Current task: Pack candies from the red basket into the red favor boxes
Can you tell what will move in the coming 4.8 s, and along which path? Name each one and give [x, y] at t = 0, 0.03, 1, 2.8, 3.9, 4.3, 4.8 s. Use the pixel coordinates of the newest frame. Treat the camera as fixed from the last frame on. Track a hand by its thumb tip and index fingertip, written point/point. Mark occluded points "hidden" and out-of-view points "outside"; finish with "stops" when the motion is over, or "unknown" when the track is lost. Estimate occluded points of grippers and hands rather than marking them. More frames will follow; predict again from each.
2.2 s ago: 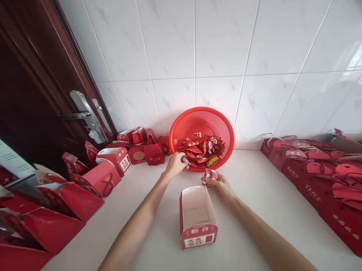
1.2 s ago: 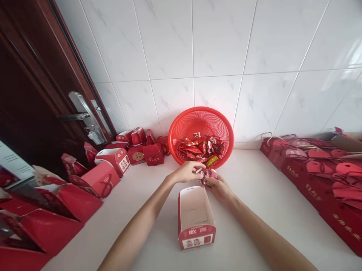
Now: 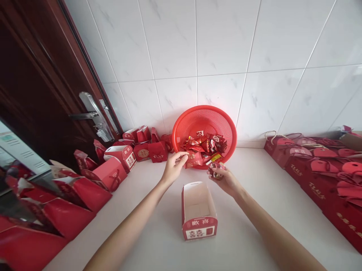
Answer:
handful of wrapped candies: [215, 172] [216, 171] [220, 165] [207, 182] [208, 201] [206, 204] [202, 212]
flat red flower-print candy packet: [194, 159] [195, 160] [202, 163] [185, 195] hidden hidden hidden
left hand: [189, 156]/[189, 155] [189, 157]/[189, 156] [198, 164]/[198, 160] unknown
right hand: [212, 168]/[213, 166] [212, 167]/[213, 165] [213, 164]/[215, 158] [196, 199]/[200, 183] [211, 210]/[200, 202] [208, 213]/[203, 210] [209, 218]/[206, 223]

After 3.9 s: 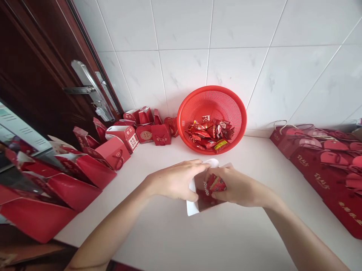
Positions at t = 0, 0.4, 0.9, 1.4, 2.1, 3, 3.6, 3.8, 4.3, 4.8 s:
handful of wrapped candies: [214, 184] [212, 187] [206, 194] [206, 195] [209, 189] [211, 197] [207, 194] [207, 196] [210, 200] [207, 204]
left hand: [194, 196]/[217, 166] [194, 195]/[217, 163] [198, 197]/[217, 163] [200, 199]/[217, 165] [197, 198]/[218, 164] [200, 203]/[216, 177] [197, 204]/[213, 165] [197, 204]/[214, 174] [197, 207]/[217, 167] [197, 205]/[216, 166]
right hand: [217, 193]/[206, 184] [214, 196]/[209, 192] [212, 199]/[210, 203] [211, 197]/[208, 200] [213, 198]/[206, 189] [213, 186]/[209, 183] [212, 183]/[201, 186] [212, 181]/[204, 184] [213, 202]/[208, 204] [212, 208]/[212, 221]

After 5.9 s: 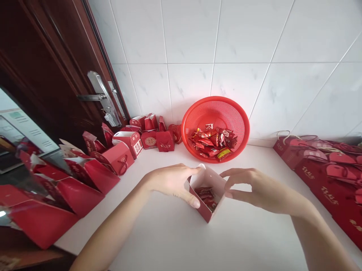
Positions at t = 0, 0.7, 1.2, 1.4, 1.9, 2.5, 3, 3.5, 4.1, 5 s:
left hand: [201, 208]/[205, 176] [204, 189]/[210, 178] [211, 184]/[208, 181] [210, 185]/[206, 182] [211, 183]/[206, 183] [212, 181]/[208, 182] [213, 182]/[212, 185] [211, 183]/[211, 186] [214, 184]/[215, 186] [214, 185]/[210, 176]
right hand: [224, 191]/[225, 197] [220, 196]/[225, 203] [219, 203]/[216, 202] [217, 202]/[215, 204] [219, 203]/[218, 206] [222, 191]/[221, 196] [221, 186]/[223, 193] [221, 187]/[218, 192] [222, 194]/[220, 197] [224, 188]/[221, 194]

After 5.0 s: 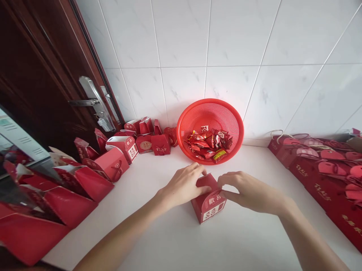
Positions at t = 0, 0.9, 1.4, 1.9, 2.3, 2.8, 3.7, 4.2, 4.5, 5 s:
red favor box with white cartoon label: [208, 199] [212, 201] [216, 202] [216, 202] [217, 202] [217, 198] [218, 199] [217, 198] [216, 193] [210, 186]
left hand: [210, 188]/[206, 179] [211, 197]/[206, 190] [214, 200]/[219, 181] [218, 207]/[220, 172] [218, 218]/[221, 171] [219, 204]/[209, 190] [222, 211]/[213, 190] [219, 211]/[213, 189] [221, 200]/[213, 184] [218, 200]/[210, 180]
right hand: [219, 191]/[217, 197] [216, 188]/[215, 197] [217, 190]/[214, 197] [220, 191]/[221, 200] [223, 193]/[228, 196] [220, 182]/[219, 191] [222, 184]/[220, 193] [221, 184]/[221, 192] [221, 180]/[221, 189] [212, 190]/[212, 181]

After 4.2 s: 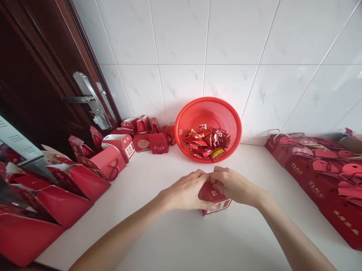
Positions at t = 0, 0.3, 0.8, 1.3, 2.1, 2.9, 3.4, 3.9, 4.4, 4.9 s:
red favor box with white cartoon label: [215, 196] [213, 191] [208, 184] [212, 185] [212, 187] [213, 188] [212, 188] [222, 188] [218, 183] [217, 182]
left hand: [216, 209]/[211, 187] [219, 198]/[211, 182] [215, 197]/[208, 179] [210, 198]/[212, 186] [206, 200]/[209, 182] [206, 202]/[209, 181] [207, 198]/[211, 182] [217, 194]/[220, 166] [222, 200]/[216, 166] [220, 200]/[211, 166]
right hand: [218, 182]/[218, 190] [218, 178]/[218, 187] [210, 188]/[210, 179] [215, 193]/[210, 176] [220, 192]/[211, 174] [220, 193]/[209, 177] [217, 197]/[205, 172] [219, 178]/[226, 176] [212, 183]/[222, 175] [209, 186]/[221, 168]

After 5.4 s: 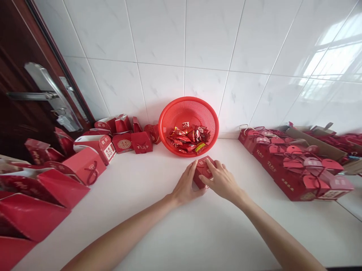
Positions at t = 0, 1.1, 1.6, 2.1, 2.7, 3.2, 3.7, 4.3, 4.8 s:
red favor box with white cartoon label: [203, 173] [340, 149] hidden hidden hidden hidden hidden hidden hidden
red favor box with round gold emblem: [141, 142] [141, 142] [141, 142] [141, 142] [141, 142] [144, 143] [168, 171] [193, 179] [191, 182]
left hand: [207, 188]/[198, 158] [206, 192]/[207, 173] [205, 193]/[207, 175] [208, 197]/[209, 177] [157, 152]/[161, 151] [143, 135]/[144, 135] [162, 155]/[159, 157] [181, 171]/[190, 175] [180, 173]/[187, 176]
right hand: [203, 175]/[206, 160] [336, 136]/[352, 135] unknown

